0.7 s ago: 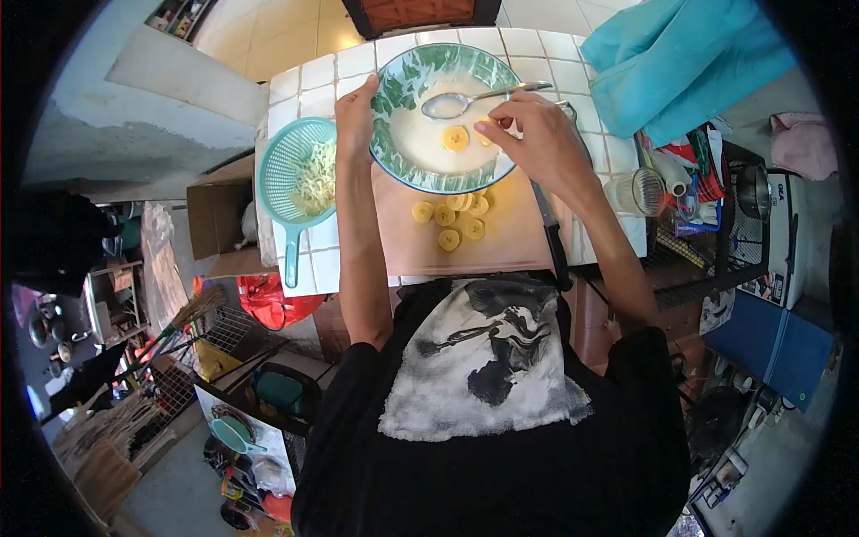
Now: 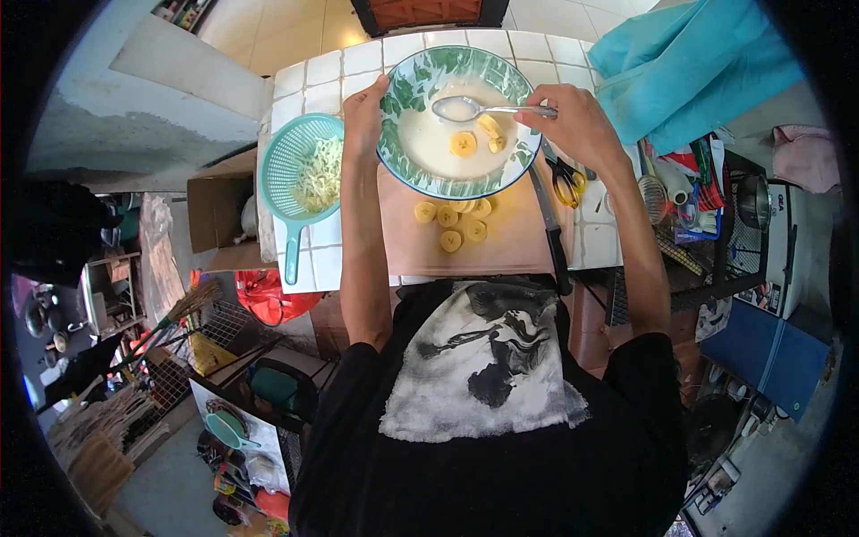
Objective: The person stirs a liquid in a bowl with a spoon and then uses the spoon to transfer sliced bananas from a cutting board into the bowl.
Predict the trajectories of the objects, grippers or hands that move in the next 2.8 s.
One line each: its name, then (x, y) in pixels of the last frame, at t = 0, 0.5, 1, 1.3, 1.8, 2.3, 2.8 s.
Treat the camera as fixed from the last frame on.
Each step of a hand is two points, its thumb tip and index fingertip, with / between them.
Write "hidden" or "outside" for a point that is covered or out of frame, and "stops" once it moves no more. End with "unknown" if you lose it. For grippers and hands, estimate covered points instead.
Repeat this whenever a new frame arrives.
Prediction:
metal spoon: (489, 110) (527, 121) (496, 134) (494, 148) (518, 139) (490, 133) (552, 94)
round banana slice: (463, 142) (463, 142) (447, 155) (449, 164) (462, 149) (444, 147) (452, 155)
right hand: (520, 112)/(541, 108) (553, 126)/(558, 127) (534, 132)/(534, 133) (530, 141)/(533, 143) (548, 132)/(553, 136) (527, 129)/(530, 131) (585, 99)/(589, 102)

